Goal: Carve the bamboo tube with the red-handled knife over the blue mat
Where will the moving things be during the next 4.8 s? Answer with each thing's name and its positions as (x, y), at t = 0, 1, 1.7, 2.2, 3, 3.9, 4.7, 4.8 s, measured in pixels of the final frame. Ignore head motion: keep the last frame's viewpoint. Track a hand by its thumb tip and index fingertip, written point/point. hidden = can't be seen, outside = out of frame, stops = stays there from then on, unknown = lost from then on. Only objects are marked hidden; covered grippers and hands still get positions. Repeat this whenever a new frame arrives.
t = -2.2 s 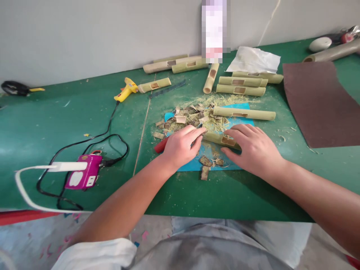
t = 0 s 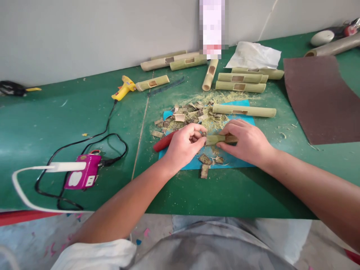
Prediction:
right hand: (220, 143)/(223, 138) (220, 143)/(224, 139) (220, 142)/(222, 137) (221, 142)/(219, 140) (220, 142)/(225, 142) (219, 143)/(223, 145) stops

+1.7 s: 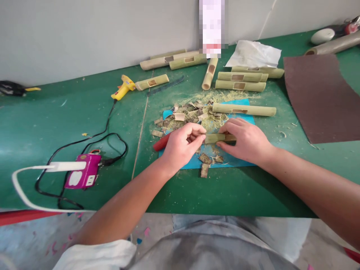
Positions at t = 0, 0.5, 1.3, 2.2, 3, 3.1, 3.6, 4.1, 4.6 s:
left hand: (204, 137)/(204, 134) (209, 141)/(209, 135) (207, 140)/(210, 133) (209, 138)/(210, 131) (209, 136)/(210, 132) (209, 136)/(210, 133) (208, 135)/(210, 131) (208, 135)/(209, 133) (208, 136)/(205, 142)
right hand: (220, 142)/(222, 137) (221, 142)/(219, 139) (220, 141)/(225, 141) (219, 143)/(223, 144) stops

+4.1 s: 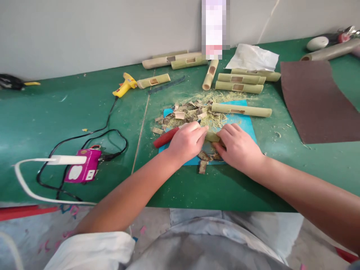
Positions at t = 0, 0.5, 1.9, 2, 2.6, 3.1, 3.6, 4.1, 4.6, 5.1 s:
left hand: (207, 133)/(208, 132) (207, 135)/(204, 140) (207, 135)/(206, 137) (207, 136)/(207, 135) (198, 128)/(203, 124) (199, 129)/(203, 125) (201, 131)/(205, 128) (202, 132)/(207, 129) (198, 129)/(203, 126) (198, 129)/(205, 126)
right hand: (217, 141)/(219, 144) (216, 141)/(220, 143) (216, 143)/(218, 145) (215, 142)/(219, 144) (217, 138)/(218, 136) (222, 134)/(217, 133) (219, 141)/(217, 138) stops

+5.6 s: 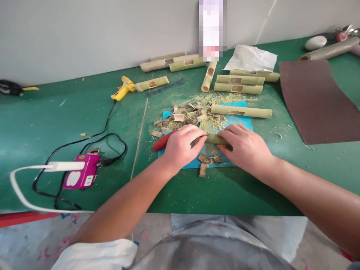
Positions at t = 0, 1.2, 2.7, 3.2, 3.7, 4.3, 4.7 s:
left hand: (204, 136)/(207, 136) (201, 135)/(201, 133) (201, 137)/(203, 132) (201, 135)/(203, 131) (202, 138)/(204, 134) (198, 132)/(198, 132) (203, 144)/(205, 146)

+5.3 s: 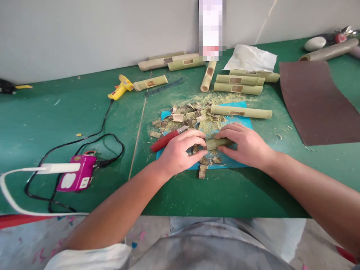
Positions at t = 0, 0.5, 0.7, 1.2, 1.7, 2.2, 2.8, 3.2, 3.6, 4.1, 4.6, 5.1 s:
left hand: (206, 151)/(206, 148) (206, 150)/(205, 148) (204, 144)/(205, 146) (200, 143)/(202, 138) (200, 148)/(204, 143) (203, 150)/(203, 148) (204, 147)/(205, 151) (204, 147)/(202, 154) (202, 147)/(199, 155) (202, 145)/(199, 153) (203, 145)/(199, 153) (200, 146)/(202, 149)
right hand: (219, 147)/(216, 141) (220, 146)/(216, 142) (219, 147)/(215, 142) (220, 148)/(215, 142) (220, 148)/(216, 143) (220, 148)/(216, 143) (221, 149)/(216, 144) (220, 149)/(216, 143) (220, 149)/(216, 144) (220, 149)/(217, 144) (220, 149)/(217, 144) (227, 148)/(222, 138)

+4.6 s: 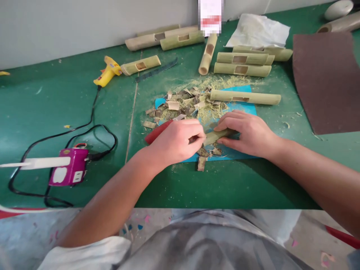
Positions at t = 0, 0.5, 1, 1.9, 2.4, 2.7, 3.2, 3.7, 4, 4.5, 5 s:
short green bamboo tube with a slot: (220, 134) (223, 133) (220, 133) (217, 138) (216, 137) (214, 137) (214, 137) (215, 139) (214, 139) stops
left hand: (203, 136)/(199, 145) (200, 137)/(202, 140) (195, 119)/(196, 122) (207, 127)/(208, 129) (208, 130)/(207, 134) (206, 128)/(205, 131) (206, 128)/(206, 131) (205, 127)/(204, 131) (203, 126)/(203, 132) stops
right hand: (221, 139)/(218, 134) (229, 138)/(224, 128) (225, 138)/(223, 129) (220, 146)/(219, 140) (220, 146)/(219, 138) (219, 147)/(218, 138) (219, 146)/(218, 137) (219, 149)/(217, 140) (219, 150)/(214, 141) (218, 149)/(215, 146) (218, 150)/(215, 146)

